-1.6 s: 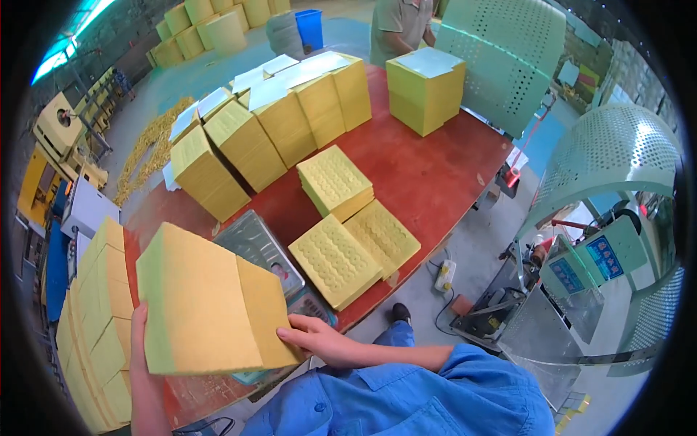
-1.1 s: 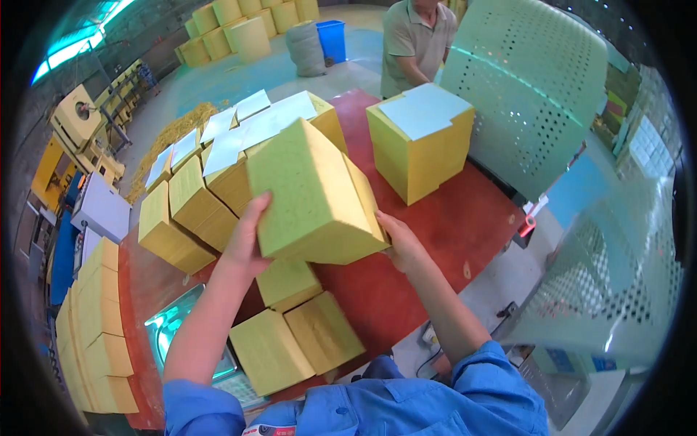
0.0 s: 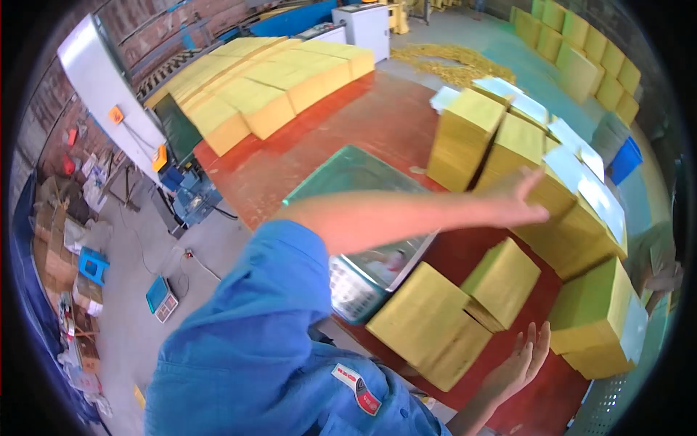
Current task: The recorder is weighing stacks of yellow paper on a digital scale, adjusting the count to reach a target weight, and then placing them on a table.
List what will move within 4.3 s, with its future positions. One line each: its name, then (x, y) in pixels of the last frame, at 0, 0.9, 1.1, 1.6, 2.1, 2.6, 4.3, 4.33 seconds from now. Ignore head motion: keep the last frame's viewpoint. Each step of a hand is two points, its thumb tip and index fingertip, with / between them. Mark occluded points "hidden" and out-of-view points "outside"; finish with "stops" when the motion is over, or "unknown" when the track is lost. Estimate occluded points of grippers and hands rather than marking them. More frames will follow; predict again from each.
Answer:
yellow paper stack: (265, 109) (263, 118) (252, 150) (239, 186) (376, 180) (372, 194) stops
yellow paper stack: (302, 85) (302, 85) (302, 85) (302, 85) (302, 85) (301, 94) (230, 216) (231, 217)
left hand: (544, 216)/(537, 172) (281, 130)/(285, 106) (262, 173)/(272, 140) (217, 180)/(236, 177) (352, 180)/(387, 199) (312, 87)/(308, 72) (212, 212)/(228, 215) (211, 212)/(228, 215)
right hand: (533, 346)/(548, 327) (234, 235)/(235, 231) (245, 239)/(248, 236) (228, 231)/(248, 198) (374, 214)/(395, 173) (271, 176)/(288, 145) (238, 226)/(255, 220) (244, 233)/(258, 231)

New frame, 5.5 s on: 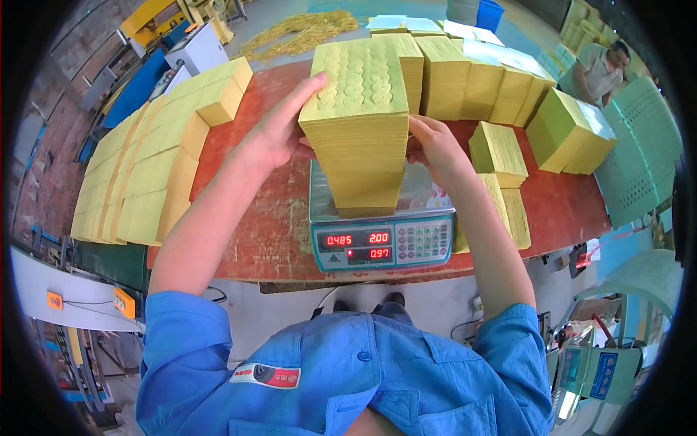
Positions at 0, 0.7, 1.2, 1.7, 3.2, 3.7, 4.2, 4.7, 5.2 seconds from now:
thin bundle of yellow sheets: hidden hidden hidden hidden (380, 58) (375, 62) (447, 117) (529, 202) (494, 148)
left hand: (324, 70)/(336, 91) (303, 102)/(327, 108) (296, 131)/(308, 129) (202, 252)/(218, 249) (363, 89)/(364, 80) (365, 90)/(362, 80) (387, 156)/(396, 151) (445, 272)/(454, 235) (383, 275)/(378, 251)
right hand: (405, 117)/(392, 127) (413, 120)/(400, 117) (418, 107)/(398, 107) (475, 147)/(450, 137) (463, 180)/(447, 170) unknown

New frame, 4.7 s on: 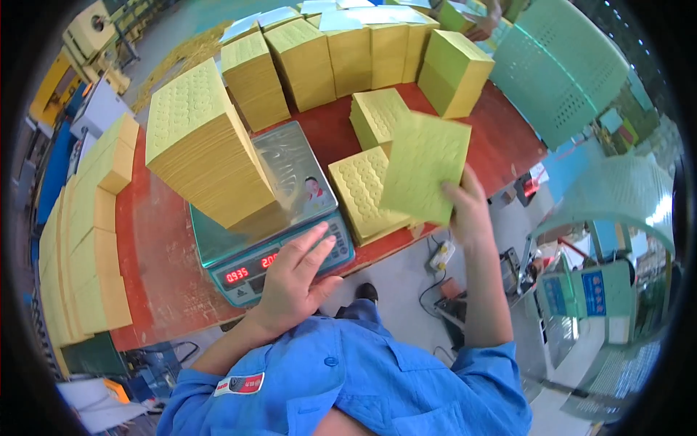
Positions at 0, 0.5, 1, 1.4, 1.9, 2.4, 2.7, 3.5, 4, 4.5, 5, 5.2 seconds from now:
yellow paper stack: (234, 194) (234, 194) (234, 194) (234, 194) (234, 194) (234, 194) (234, 194) (234, 194) (234, 194) (226, 227) (261, 217) (328, 200)
yellow paper stack: (198, 133) (198, 133) (198, 133) (198, 133) (198, 133) (198, 133) (198, 133) (198, 133) (198, 133) (190, 174) (203, 176) (258, 159)
thin bundle of yellow sheets: (426, 167) (381, 117) (387, 108) (383, 111) (383, 111) (383, 111) hidden hidden hidden hidden hidden hidden
few embossed yellow sheets: hidden hidden hidden hidden (184, 101) (289, 157) (386, 100) (387, 108) stops
left hand: (338, 282)/(330, 242) (279, 301)/(263, 281) (220, 319)/(204, 304) (165, 165)/(161, 138) (175, 136)/(176, 127) (297, 224)/(299, 215) (436, 381)/(444, 311) unknown
right hand: (439, 187)/(437, 160) (398, 114)/(395, 101) (406, 105)/(408, 87) (358, 148)/(352, 119) (353, 181)/(346, 152) (353, 152)/(324, 149) (426, 102)/(414, 88) (399, 95)/(399, 80) (249, 105)/(246, 112) (295, 224)/(293, 215) (283, 250)/(267, 248) (346, 240)/(330, 226)

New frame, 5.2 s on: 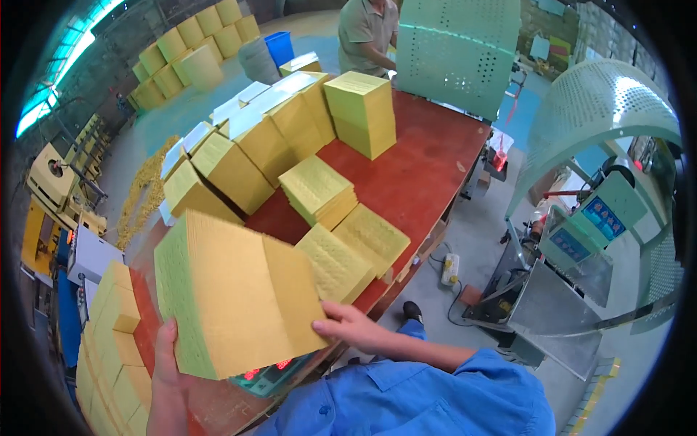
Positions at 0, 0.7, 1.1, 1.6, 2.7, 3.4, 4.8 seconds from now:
tall yellow paper stack: (362, 113) (362, 113) (362, 113) (370, 108) (381, 93) stops
yellow paper stack: (281, 296) (452, 137) (442, 125) (411, 103) (405, 81) stops
yellow paper stack: (205, 296) (446, 94) (437, 85) (400, 68) (386, 64) stops
yellow paper stack: (120, 315) (120, 315) (120, 315) (120, 315) (120, 315) (120, 315) (172, 313)
yellow paper stack: (116, 282) (116, 282) (116, 282) (116, 282) (116, 282) (116, 282) (144, 272)
left hand: (172, 318)/(199, 300) (438, 109)/(427, 122) (339, 134)/(335, 146) (347, 113)/(353, 127) (251, 203)/(251, 205) (161, 409)/(168, 409) (142, 269)/(135, 264)
right hand: (315, 319)/(303, 310) (467, 168)/(472, 152) (447, 152)/(460, 133) (411, 125)/(418, 107) (420, 131)/(418, 125) outside (244, 405)/(232, 399)

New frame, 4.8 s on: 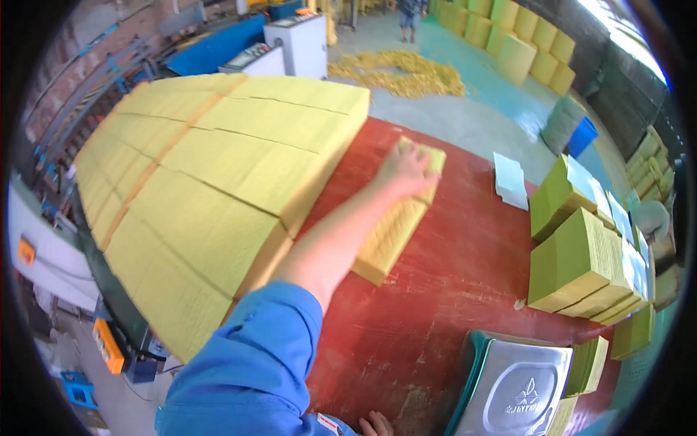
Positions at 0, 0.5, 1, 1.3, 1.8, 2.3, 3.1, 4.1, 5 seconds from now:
yellow paper stack: (387, 242) (365, 379) (360, 406) outside (538, 429) (547, 406) (529, 424) stops
yellow paper stack: (419, 169) (407, 297) (402, 305) (402, 305) (402, 305) (402, 305) (344, 403) outside (572, 380)
left hand: (435, 174)/(424, 151) (426, 308)/(407, 262) (380, 421)/(372, 387) outside (487, 434)/(521, 409) (477, 386)/(465, 369) (305, 435)/outside outside (598, 403)/(576, 371)
right hand: (360, 434)/(361, 422) outside outside/(359, 433) outside outside (516, 435)/(554, 406) (366, 421)/(376, 391) outside (586, 373)/(570, 369)

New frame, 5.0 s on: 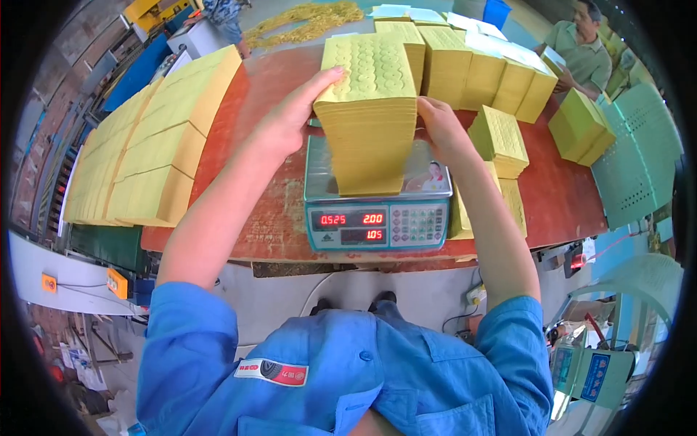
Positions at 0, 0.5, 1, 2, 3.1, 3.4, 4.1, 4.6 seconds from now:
few embossed yellow sheets: hidden hidden hidden hidden (506, 135) (515, 134) (479, 76) (370, 58)
left hand: (337, 63)/(349, 80) (330, 104)/(349, 101) (213, 250)/(233, 240) (210, 162)/(235, 146) (499, 157)/(497, 146) (505, 155)/(507, 151) (440, 83)/(441, 97) (329, 56)/(324, 73)
right hand: (410, 95)/(396, 104) (410, 105)/(396, 98) (490, 181)/(469, 166) (496, 208)/(478, 191) (546, 248)/(537, 241) (546, 229)/(534, 222) (518, 103)/(501, 78) (405, 62)/(412, 45)

